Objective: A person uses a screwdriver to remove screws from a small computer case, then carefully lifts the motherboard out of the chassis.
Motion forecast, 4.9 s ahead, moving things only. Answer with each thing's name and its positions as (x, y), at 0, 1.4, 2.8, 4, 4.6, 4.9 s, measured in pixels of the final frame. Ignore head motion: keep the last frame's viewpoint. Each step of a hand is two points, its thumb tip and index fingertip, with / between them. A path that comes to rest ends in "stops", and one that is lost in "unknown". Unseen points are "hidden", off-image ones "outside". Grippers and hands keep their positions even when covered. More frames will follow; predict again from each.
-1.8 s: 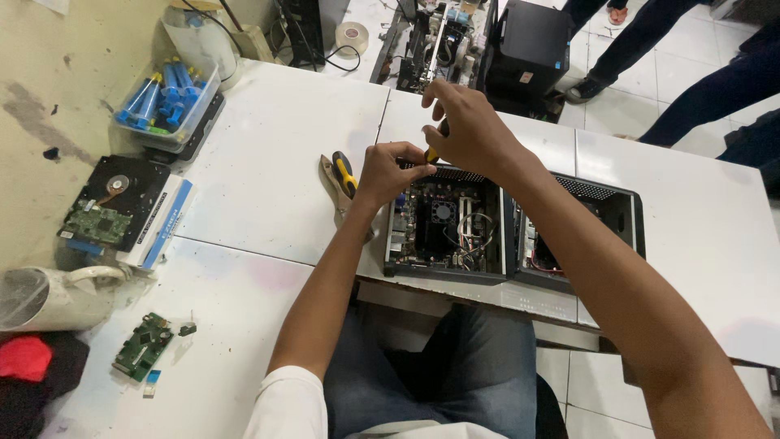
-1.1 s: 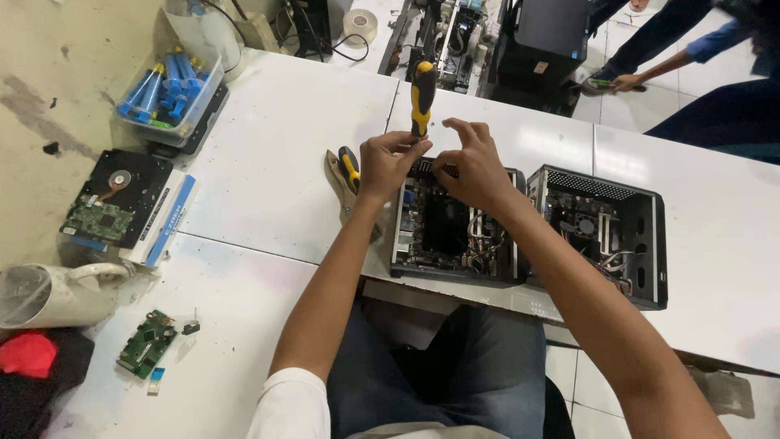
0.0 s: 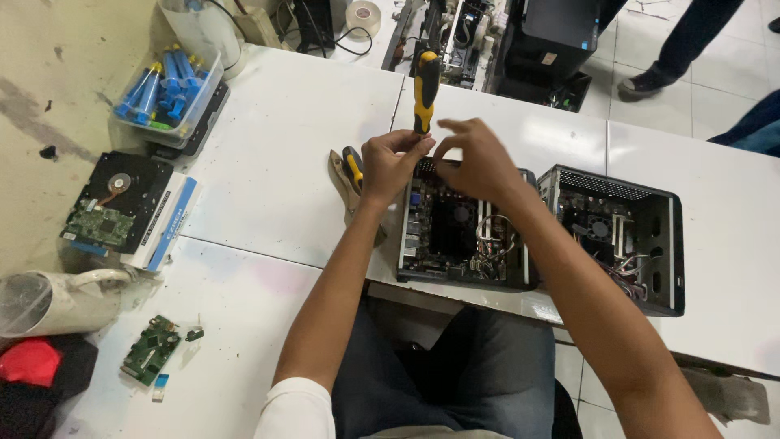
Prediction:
large yellow and black screwdriver: (424, 105) (541, 142) (613, 153) (547, 194) (517, 164) (518, 148)
small black computer case: (468, 226) (468, 226) (462, 216) (455, 207) (463, 227) (464, 227)
left hand: (433, 139)/(428, 135) (487, 233)/(508, 189) (459, 256)/(478, 208) (443, 216)/(440, 143) (437, 177)/(439, 154) (435, 172)/(439, 159)
right hand: (436, 164)/(435, 160) (523, 139)/(537, 132) (603, 127)/(600, 135) (528, 202)/(523, 184) (507, 177)/(482, 160) (490, 160)/(494, 142)

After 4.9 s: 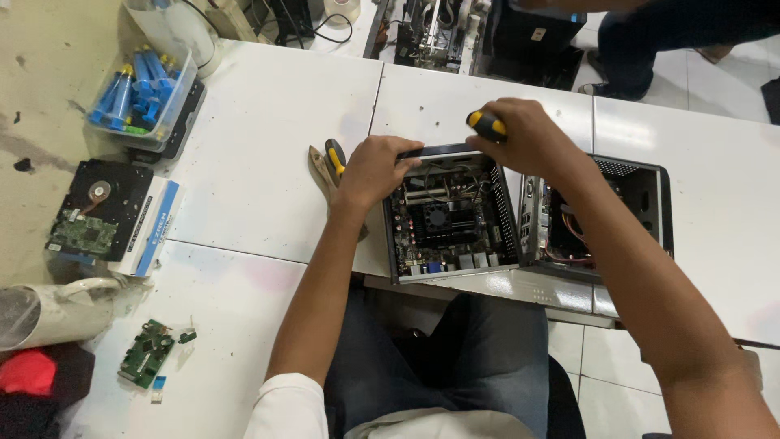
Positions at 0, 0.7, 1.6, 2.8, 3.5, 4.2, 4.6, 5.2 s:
large yellow and black screwdriver: (500, 130) (535, 120) (542, 136) (544, 133) (540, 131) (545, 129) (546, 128) (524, 129)
left hand: (419, 159)/(422, 146) (418, 161)/(423, 143) (475, 225)/(487, 198) (482, 228)/(491, 196) stops
right hand: (473, 145)/(476, 126) (499, 118)/(533, 107) (516, 143)/(537, 124) (517, 129)/(562, 114) (516, 137)/(550, 107) (519, 134)/(555, 107) (519, 134)/(554, 107) (500, 120)/(535, 110)

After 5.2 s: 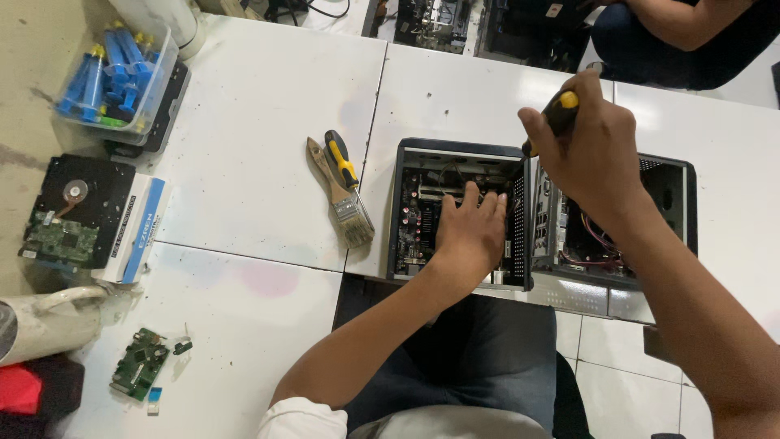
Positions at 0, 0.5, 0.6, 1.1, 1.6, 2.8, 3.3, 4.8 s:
large yellow and black screwdriver: (550, 124) (564, 127) (566, 131) (557, 133) (563, 133) (568, 132) (565, 133) (550, 131)
left hand: (497, 230)/(504, 191) (498, 228)/(504, 192) (498, 227)/(505, 193) (496, 227)/(505, 193) (486, 227)/(503, 203) (549, 165)/(565, 146) (561, 171)/(552, 149) (531, 167)/(530, 166)
right hand: (523, 114)/(563, 103) (569, 137)/(559, 115) (580, 139)/(552, 136) (551, 118)/(562, 107) (562, 143)/(551, 94) (564, 146)/(559, 100) (567, 125)/(582, 118) (545, 152)/(550, 111)

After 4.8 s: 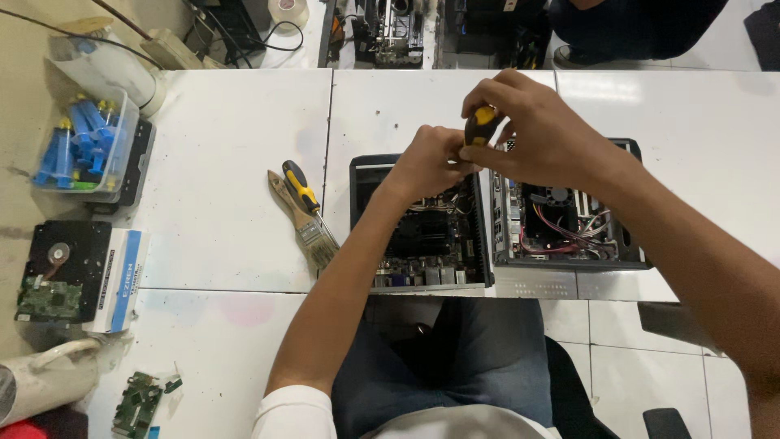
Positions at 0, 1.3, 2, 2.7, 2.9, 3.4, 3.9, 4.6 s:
large yellow and black screwdriver: (478, 132) (497, 137) (495, 138) (524, 121) (526, 119) (547, 104) (557, 96) (533, 163)
left hand: (473, 166)/(472, 166) (480, 166)/(479, 159) (477, 169)/(476, 162) (454, 175)/(451, 155) (461, 179)/(458, 159) (365, 118)/(360, 114) (371, 123)/(366, 108) (424, 249)/(432, 194)
right hand: (470, 154)/(466, 116) (487, 144)/(494, 124) (489, 141)/(493, 127) (511, 130)/(529, 103) (511, 130)/(530, 101) (546, 116)/(570, 71) (544, 110)/(596, 67) (518, 177)/(506, 142)

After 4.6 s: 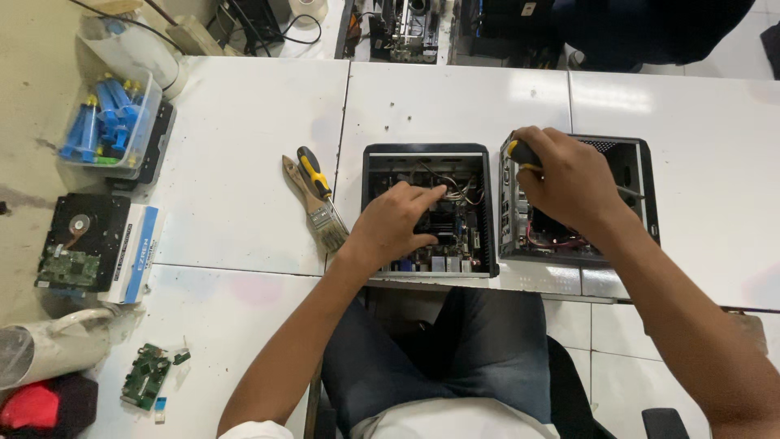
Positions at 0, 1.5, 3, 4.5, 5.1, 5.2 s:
large yellow and black screwdriver: (542, 159) hidden (568, 184) stops
left hand: (431, 240)/(442, 186) (480, 179)/(461, 176) (429, 158)/(421, 183) (470, 208)/(467, 184) (444, 170)/(450, 163) (447, 169)/(452, 160)
right hand: (527, 171)/(518, 136) (488, 148)/(480, 133) (478, 149)/(478, 149) stops

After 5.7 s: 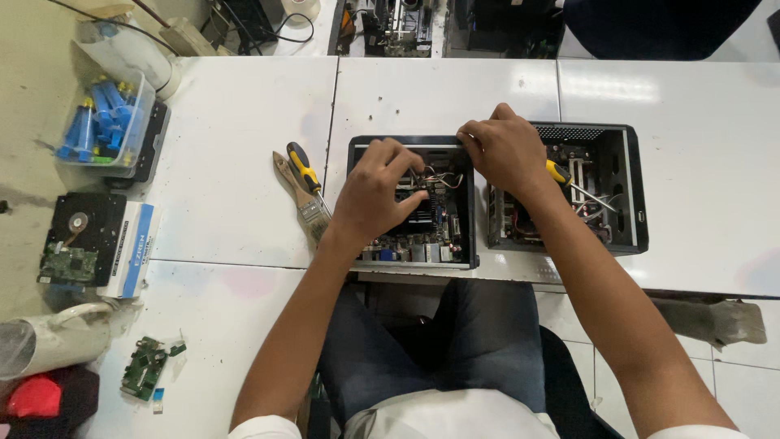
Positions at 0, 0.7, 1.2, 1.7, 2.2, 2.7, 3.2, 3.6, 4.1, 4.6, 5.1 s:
motherboard with black heatsink and fan: (412, 216) (410, 213) (409, 211) (411, 207) (396, 187) (341, 205) (389, 253) (394, 230) (393, 223) (395, 226) (401, 219)
left hand: (424, 194)/(423, 166) (399, 231)/(407, 189) (410, 225)/(409, 185) (423, 211)/(419, 174) (409, 165)/(427, 148) (386, 199)/(403, 180) (411, 265)/(406, 214) (412, 233)/(401, 190) (423, 224)/(406, 185) (427, 223)/(410, 184) (438, 218)/(418, 183)
right hand: (464, 137)/(465, 137) (464, 135)/(467, 137) (462, 135)/(465, 134) (463, 135)/(465, 135) (465, 136)/(469, 136) (466, 133)/(467, 137) (464, 137)/(467, 136) (452, 150)/(455, 148) (427, 175)/(435, 174) (431, 169)/(433, 169) (439, 151)/(438, 154)

